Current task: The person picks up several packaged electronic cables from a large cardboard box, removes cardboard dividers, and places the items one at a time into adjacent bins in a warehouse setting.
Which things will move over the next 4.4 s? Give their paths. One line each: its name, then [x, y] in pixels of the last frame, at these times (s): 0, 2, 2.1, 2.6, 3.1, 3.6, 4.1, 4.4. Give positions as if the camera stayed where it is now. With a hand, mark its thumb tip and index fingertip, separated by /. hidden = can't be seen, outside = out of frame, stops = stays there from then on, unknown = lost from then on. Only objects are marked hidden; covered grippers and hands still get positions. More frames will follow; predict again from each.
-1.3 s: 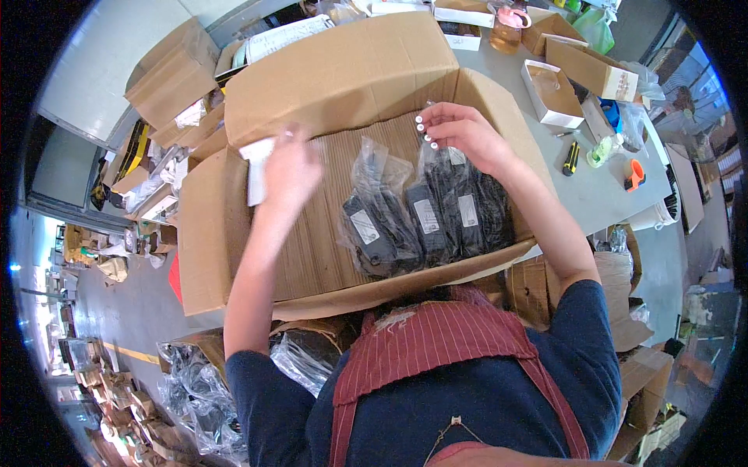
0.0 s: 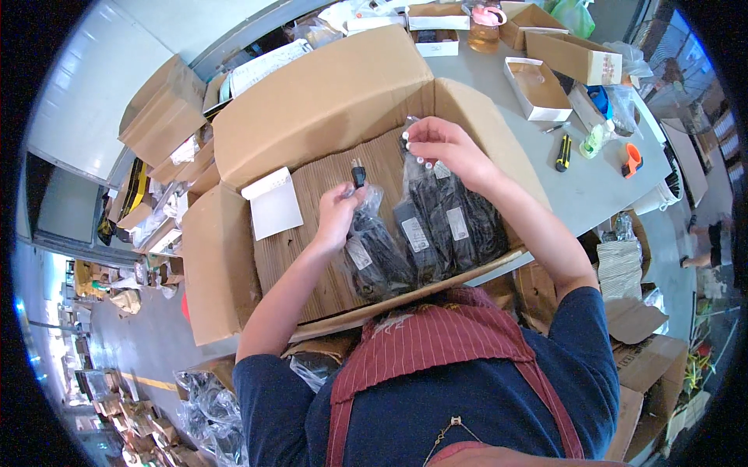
black power cable in clear bag: [374, 251] [386, 253] [357, 276] [185, 389] hidden hidden hidden hidden
black power cable in clear bag: [421, 236] [421, 236] [421, 236] [421, 236] [421, 236] [425, 230] [336, 240] [331, 242]
left hand: [368, 193]/[366, 189] [409, 206]/[395, 196] [388, 216]/[371, 207] [179, 423]/[178, 421] [242, 262]/[229, 245] [434, 216]/[425, 198] [318, 245]/[320, 235] [341, 196]/[313, 203]
right hand: [414, 149]/[410, 140] [416, 159]/[431, 164] [427, 139]/[441, 153] [438, 133]/[446, 148] [439, 111]/[437, 129] stops

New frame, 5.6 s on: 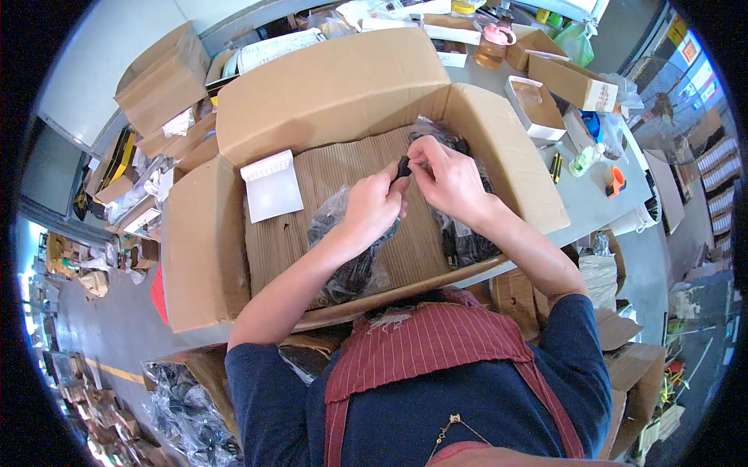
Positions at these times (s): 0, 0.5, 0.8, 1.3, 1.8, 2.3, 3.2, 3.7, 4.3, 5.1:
black power cable in clear bag: [349, 252] [347, 255] [346, 248] [292, 267] [263, 290] [333, 259] [137, 335] [188, 416] [178, 382] [172, 388]
left hand: [403, 179]/[408, 181] [407, 184]/[411, 187] [405, 187]/[409, 189] [315, 161]/[326, 158] [279, 211]/[275, 178] [348, 195]/[333, 153] [96, 337]/[95, 330] [147, 435]/[143, 426] [177, 357]/[166, 383] [190, 368]/[187, 370]
right hand: [419, 164]/[420, 155] [416, 179]/[418, 171] [426, 157]/[440, 152] [435, 147]/[445, 157] [425, 159]/[434, 166] [412, 178]/[402, 153] [421, 165]/[410, 157] [423, 150]/[414, 146] [445, 123]/[438, 116] [446, 129]/[441, 115]

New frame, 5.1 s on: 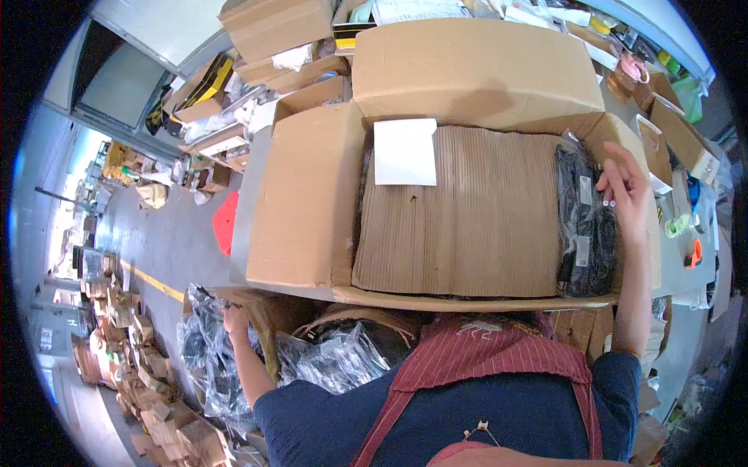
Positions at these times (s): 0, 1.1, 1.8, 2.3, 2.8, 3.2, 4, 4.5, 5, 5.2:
black power cable in clear bag: [579, 190] [579, 190] [579, 190] [579, 190] [587, 189] [574, 215] [473, 250] [574, 282] [540, 267] [540, 264]
left hand: [238, 304]/[234, 304] [242, 297]/[229, 292] [314, 191]/[308, 161] [553, 172]/[541, 143] [583, 191]/[584, 150] [530, 193]/[521, 176] [530, 258]/[540, 243] [538, 147]/[554, 172] [517, 140]/[538, 174] [517, 139]/[540, 173]
right hand: [610, 165]/[605, 148] [640, 163]/[634, 148] [592, 182]/[580, 160] [615, 164]/[612, 139] [619, 153]/[618, 136] [619, 155]/[618, 139] [617, 159]/[618, 138] [616, 155]/[626, 116] [572, 149]/[575, 113] [572, 149]/[574, 118]

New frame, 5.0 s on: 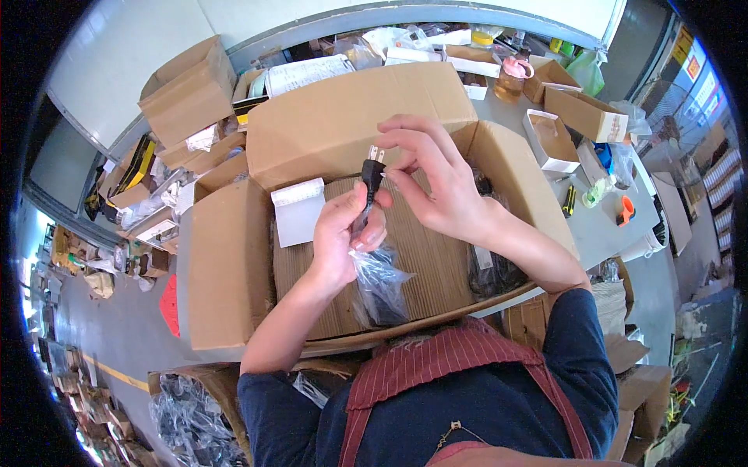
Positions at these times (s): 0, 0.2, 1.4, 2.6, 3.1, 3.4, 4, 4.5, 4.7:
left hand: [354, 182]/[386, 203] [355, 181]/[387, 202] [366, 192]/[381, 210] [362, 186]/[400, 206] [367, 189]/[393, 208] [374, 198]/[392, 219] [379, 195]/[412, 229] [383, 200]/[409, 241] [386, 203]/[410, 250]
right hand: [404, 171]/[388, 142] [404, 172]/[386, 147] [393, 199]/[375, 167] [403, 184]/[392, 150] [399, 191]/[388, 155] [392, 207]/[379, 164] [412, 198]/[390, 147] [417, 181]/[415, 121] [425, 164]/[424, 117]

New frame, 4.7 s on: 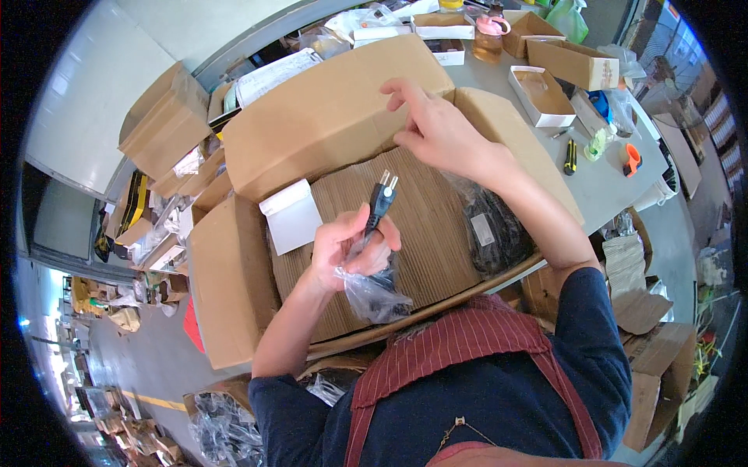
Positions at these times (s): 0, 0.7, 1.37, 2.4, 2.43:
black power cable in clear bag: [374, 288] [374, 288] [435, 273] stops
black power cable in clear bag: [489, 228] [489, 228] [489, 228] [434, 199] [422, 199]
left hand: [358, 201]/[391, 246] [346, 228]/[379, 272] [452, 159]/[445, 161] [423, 135]/[427, 134] [417, 135]/[418, 136]
right hand: [398, 148]/[386, 100] [410, 138]/[411, 131] [420, 100]/[412, 96] [454, 61]/[446, 37] [456, 65]/[448, 38]

